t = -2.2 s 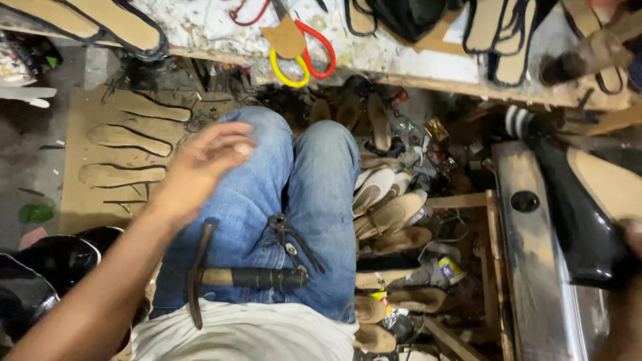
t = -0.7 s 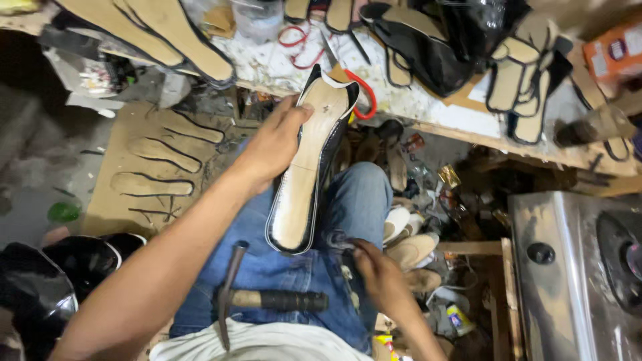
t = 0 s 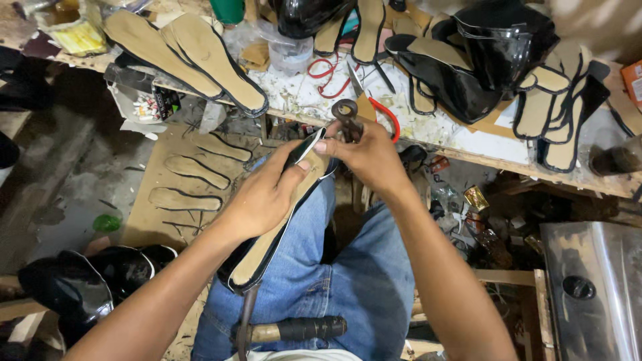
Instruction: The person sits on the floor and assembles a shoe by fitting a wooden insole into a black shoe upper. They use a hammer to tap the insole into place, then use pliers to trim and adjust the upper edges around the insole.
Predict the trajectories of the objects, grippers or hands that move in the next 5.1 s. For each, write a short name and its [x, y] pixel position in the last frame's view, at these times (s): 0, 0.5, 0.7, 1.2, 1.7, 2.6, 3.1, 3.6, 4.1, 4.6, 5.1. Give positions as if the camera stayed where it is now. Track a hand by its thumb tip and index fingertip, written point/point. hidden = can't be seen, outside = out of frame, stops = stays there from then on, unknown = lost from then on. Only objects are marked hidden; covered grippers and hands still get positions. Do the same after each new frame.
black shoe upper with tan insole: [281, 211] [279, 215] [280, 211] [282, 221] [272, 209] [269, 209] [276, 224] [270, 212] [393, 187] [424, 202] [391, 231]
dark metal pliers: [348, 122] [327, 136] [359, 136] [321, 179] [306, 174] [303, 169] [332, 164] [312, 170] [419, 173] [438, 212] [431, 208]
left hand: [302, 164]/[301, 143] [311, 170]/[308, 148] [285, 160]/[298, 156] [299, 167]/[299, 154] [292, 161]/[299, 164] [288, 156]/[300, 162] [307, 171]/[302, 150] [298, 154]/[311, 163] [401, 157]/[407, 125] [415, 208]/[416, 172] [410, 192]/[421, 178]
right hand: [319, 143]/[330, 137] [334, 151]/[339, 137] [334, 154]/[347, 135] [343, 192]/[343, 161] [332, 191]/[330, 181] [327, 183]/[328, 178] [342, 184]/[350, 185] [326, 183]/[329, 173] [440, 187]/[442, 174] [450, 234]/[446, 223] [444, 229]/[445, 223]

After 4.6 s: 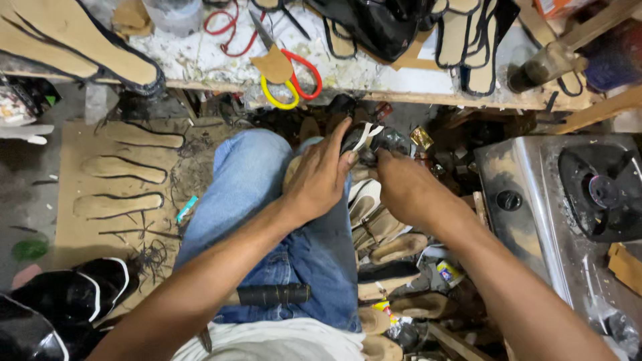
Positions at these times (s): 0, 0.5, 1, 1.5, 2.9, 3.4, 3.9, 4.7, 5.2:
black shoe upper with tan insole: [356, 150] [330, 187] [342, 179] [324, 189] [328, 193] [348, 178] [334, 194] [358, 183] [324, 203]
dark metal pliers: [368, 157] [359, 155] [365, 156] [351, 161] [369, 163] [372, 163] [370, 166] [369, 179] [362, 178]
left hand: [348, 158]/[343, 121] [340, 143]/[351, 127] [349, 151]/[349, 129] [341, 140]/[354, 137] [353, 152]/[365, 144] [354, 159]/[356, 142] [355, 155]/[363, 144] [357, 176]/[360, 155] [354, 162]/[362, 158]
right hand: [388, 177]/[383, 168] [380, 174]/[381, 168] [389, 174]/[387, 159] [365, 180]/[368, 171] [383, 188]/[385, 181] [397, 178]/[400, 169] [380, 191]/[384, 184] [396, 206]/[396, 189] [381, 202]/[383, 191]

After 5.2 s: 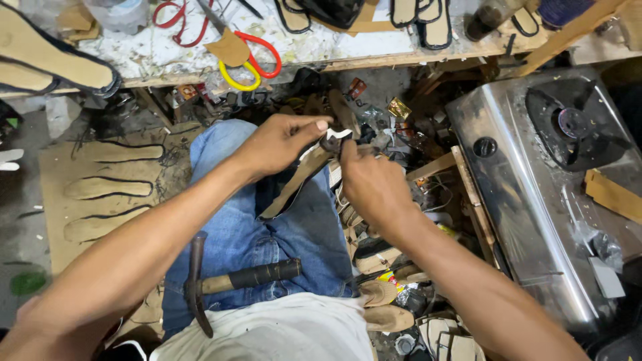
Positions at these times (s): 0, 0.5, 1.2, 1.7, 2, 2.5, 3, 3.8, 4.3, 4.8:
black shoe upper with tan insole: [301, 176] [345, 169] [308, 184] [324, 171] [339, 183] [342, 179] [200, 125] [123, 170] [127, 155] [111, 125]
dark metal pliers: [334, 145] [351, 198] [340, 181] [328, 245] [340, 226] [355, 230] [259, 149] [172, 144] [174, 137] [208, 143]
left hand: [322, 130]/[331, 126] [340, 160]/[345, 145] [332, 154]/[338, 154] [317, 170]/[325, 157] [330, 185]/[339, 170] [334, 183]/[344, 164] [136, 133]/[155, 87] [75, 190]/[82, 144] [93, 162]/[93, 131] [98, 117]/[84, 92]
right hand: [356, 166]/[356, 155] [347, 184]/[340, 198] [327, 185]/[330, 200] [325, 223]/[308, 229] [340, 204]/[324, 212] [348, 217]/[342, 227] [227, 156]/[239, 154] [157, 169]/[163, 163] [156, 159]/[162, 155] [195, 160]/[207, 149]

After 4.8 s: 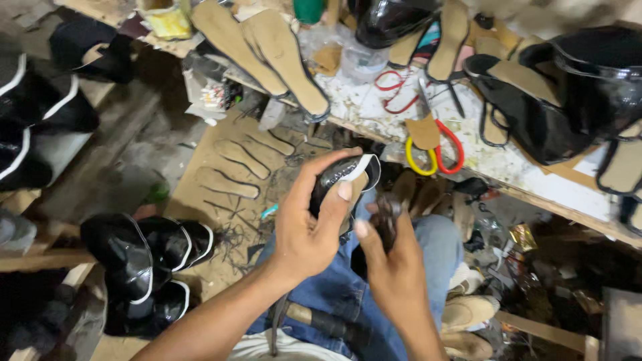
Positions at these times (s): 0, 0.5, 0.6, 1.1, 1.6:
black shoe upper with tan insole: [344, 189] [437, 239] [447, 262] [381, 194] [379, 193]
dark metal pliers: [384, 223] hidden hidden hidden outside
hammer with black-wrapped handle: [316, 319] [316, 319] [320, 324] [404, 306] [482, 293]
left hand: [342, 181]/[341, 154] [446, 254]/[458, 218] [453, 282]/[466, 246] [376, 189]/[391, 163] [389, 203]/[399, 164]
right hand: [363, 227]/[372, 217] [376, 343]/[385, 328] [340, 346]/[348, 321] [392, 318]/[392, 300] [462, 295]/[535, 239]

